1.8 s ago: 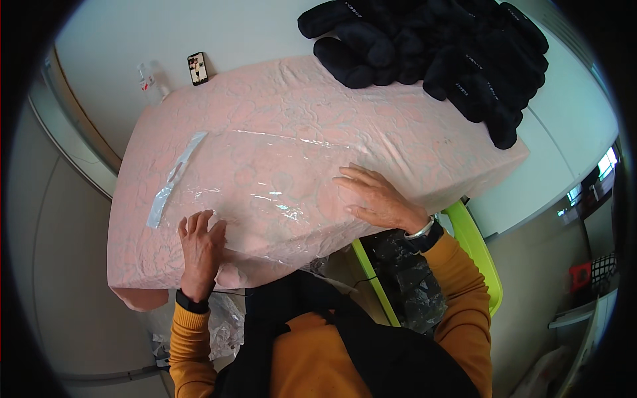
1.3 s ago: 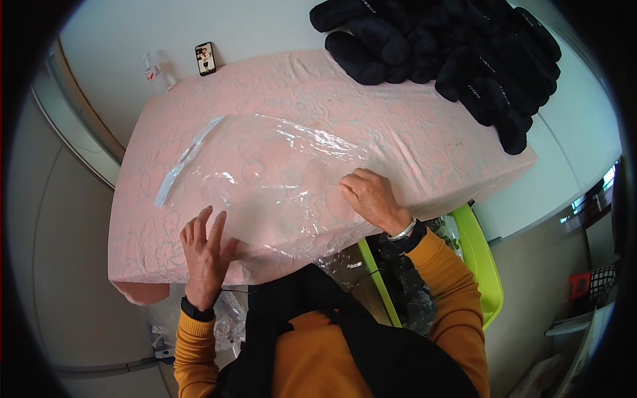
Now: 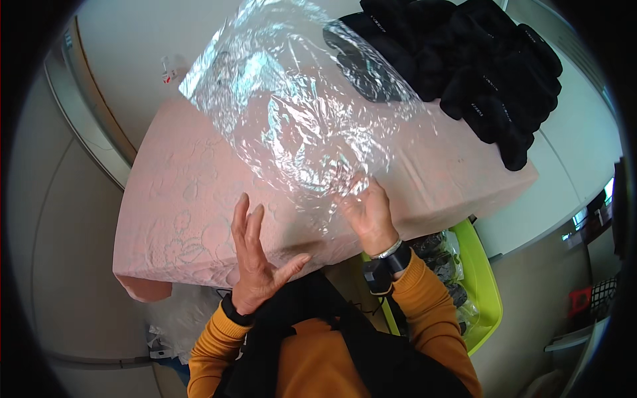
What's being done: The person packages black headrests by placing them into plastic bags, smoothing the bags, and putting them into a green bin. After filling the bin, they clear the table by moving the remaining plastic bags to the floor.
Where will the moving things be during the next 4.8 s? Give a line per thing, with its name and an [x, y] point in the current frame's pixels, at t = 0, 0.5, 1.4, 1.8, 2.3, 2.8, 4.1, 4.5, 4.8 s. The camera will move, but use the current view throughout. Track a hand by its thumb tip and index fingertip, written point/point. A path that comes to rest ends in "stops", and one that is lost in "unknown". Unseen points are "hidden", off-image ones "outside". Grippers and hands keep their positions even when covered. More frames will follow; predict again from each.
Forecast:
clear plastic bag with white handle strip: [304, 109] [300, 168] [289, 183] [288, 183] [291, 180] [286, 198] [285, 195] [285, 187] [294, 190]
left hand: [306, 254]/[260, 204] [295, 226]/[293, 197] [246, 231]/[251, 212] [276, 243]/[272, 204] [253, 257]/[229, 215] [254, 264]/[239, 229] [307, 214]/[298, 176] [234, 200]/[222, 170] [234, 160]/[212, 158]
right hand: [365, 170]/[353, 170] [344, 191]/[320, 191] [319, 237]/[324, 197] [324, 230]/[326, 192] [335, 242]/[337, 201] [339, 235]/[341, 192] [307, 209]/[310, 168] [347, 209]/[346, 173] [335, 154]/[336, 125]

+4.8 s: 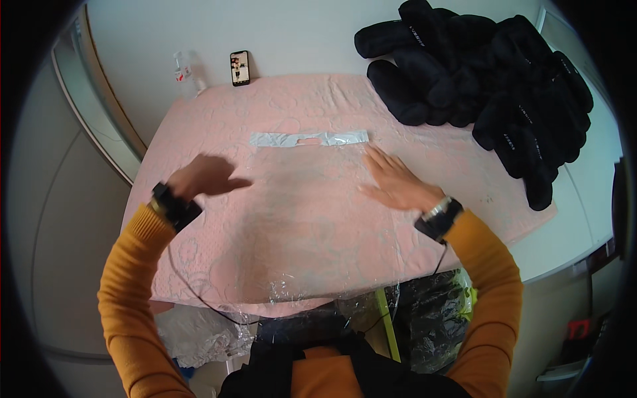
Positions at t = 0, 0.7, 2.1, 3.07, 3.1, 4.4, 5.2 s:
clear plastic bag with white handle strip: [314, 224] [314, 217] [302, 232] stops
black headrest with white lettering: [428, 32] [428, 32] [428, 32] [428, 32] [428, 32] [424, 45] [358, 111]
black plush headrest: [425, 75] [425, 75] [421, 72] [451, 162] [450, 165] stops
left hand: [249, 186]/[224, 178] [284, 178]/[268, 146] [261, 230]/[248, 181] [263, 221]/[251, 176] [263, 221]/[251, 176] unknown
right hand: [363, 190]/[367, 154] [344, 173]/[354, 148] [423, 95]/[449, 87] [470, 189]/[469, 187] [464, 194]/[464, 192] [427, 90]/[440, 82] [395, 119]/[391, 92]

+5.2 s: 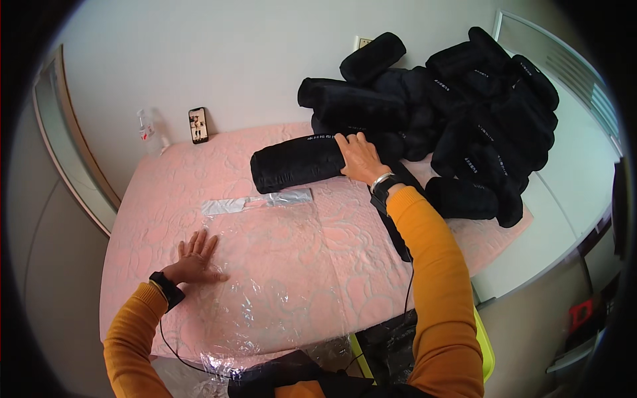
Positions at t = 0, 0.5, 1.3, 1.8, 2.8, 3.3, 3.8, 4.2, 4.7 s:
clear plastic bag with white handle strip: [267, 279] [267, 279] [267, 279] [267, 279] [267, 279] [267, 279] [271, 282] [279, 281] [285, 252]
black headrest with white lettering: [307, 162] [324, 143] [252, 296] [255, 294] [265, 294] [216, 246] [161, 266] [175, 291] [185, 291]
left hand: [226, 282]/[213, 238] [228, 278]/[218, 232] [274, 301]/[271, 263] [237, 291]/[228, 242] [214, 284]/[187, 238] [213, 308]/[194, 257] [134, 345]/[139, 328] [146, 368]/[145, 346] [146, 387]/[148, 366]
right hand: [344, 166]/[337, 139] [364, 160]/[377, 127] [290, 301]/[295, 247] [299, 334]/[301, 267] [287, 293]/[286, 254] [245, 284]/[255, 241] [296, 342]/[279, 314] [309, 349]/[286, 337] [254, 292]/[256, 292]

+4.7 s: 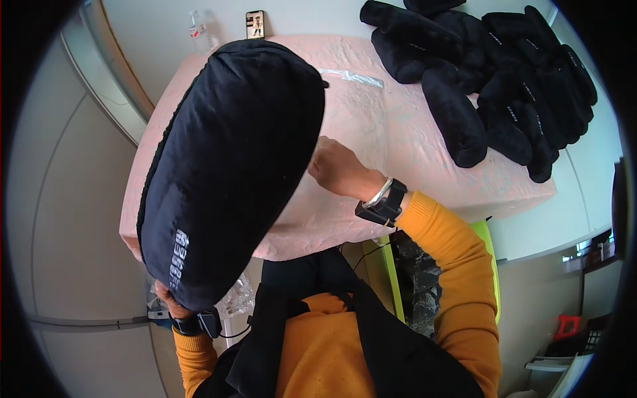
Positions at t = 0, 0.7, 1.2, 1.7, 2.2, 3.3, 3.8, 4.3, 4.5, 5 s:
clear plastic bag with white handle strip: [333, 149] [328, 141] [318, 127] [301, 140] [291, 163] [312, 155] [313, 148] [315, 158] [316, 164] [294, 145]
black headrest with white lettering: [229, 169] [240, 229] [262, 191] [304, 134] [300, 159] [329, 146] [339, 143] [339, 148] [344, 151] [336, 140]
left hand: [162, 281]/[170, 254] [179, 296]/[173, 255] [207, 252]/[208, 214] [260, 199]/[267, 181] [244, 192]/[249, 183] [266, 131]/[269, 123] [264, 108]/[256, 87] [306, 185]/[317, 111] [285, 191]/[300, 117] [276, 174]/[296, 112]
right hand: [315, 163]/[317, 164] [302, 128]/[299, 123] [279, 137]/[272, 125] [256, 201]/[251, 190] [334, 122]/[334, 91] [348, 121]/[346, 111] [347, 140]/[345, 107] [353, 177]/[350, 119] [355, 189]/[348, 123] [342, 173]/[340, 115]

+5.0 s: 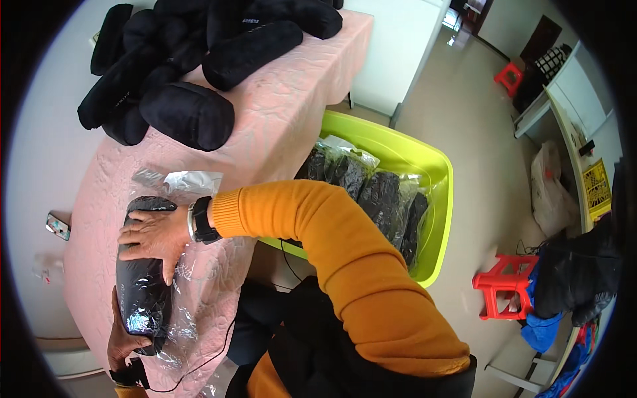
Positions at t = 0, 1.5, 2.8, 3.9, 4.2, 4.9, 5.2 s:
clear plastic bag with white handle strip: [154, 274] [226, 185] [405, 225] [401, 216] [408, 224] hidden hidden
black headrest with white lettering: [145, 274] [214, 196] [402, 225] [399, 219] [407, 226] hidden hidden
left hand: [151, 349]/[118, 284] [238, 307]/[171, 273] [273, 306]/[267, 287] [271, 310]/[265, 293] [267, 311]/[260, 296] [227, 346]/[215, 329] [229, 379]/[220, 371]
right hand: [172, 286]/[125, 261] [229, 265]/[221, 210] [398, 227]/[402, 229] [385, 217]/[402, 197] [399, 210]/[414, 190] [223, 249]/[210, 247] [201, 303]/[183, 305]

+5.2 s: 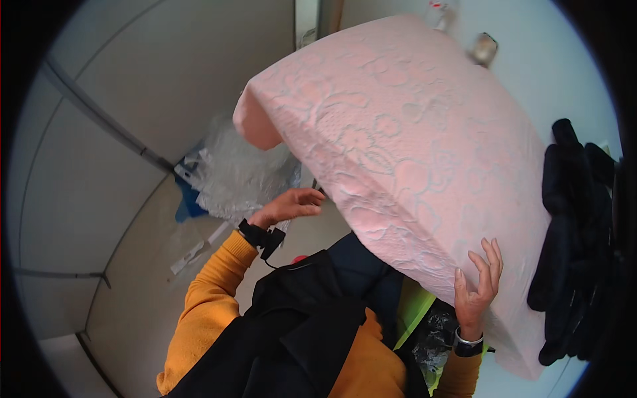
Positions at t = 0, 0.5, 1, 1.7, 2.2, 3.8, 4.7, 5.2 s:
clear plastic bag with white handle strip: hidden [242, 184] [242, 184] [232, 189] [240, 188] [477, 180] [459, 174] [488, 191]
left hand: [318, 212]/[326, 200] [284, 221]/[285, 223] [270, 216]/[271, 219] [269, 217]/[266, 217] [259, 221]/[254, 221] [392, 239]/[416, 204] [374, 154]/[381, 117] [406, 233]/[441, 207]
right hand: [464, 272]/[472, 257] [406, 211]/[392, 166] [415, 217]/[407, 183] [419, 228]/[419, 194] [412, 229]/[408, 184] [478, 250]/[478, 239] [448, 257]/[481, 229] [452, 240]/[482, 225]

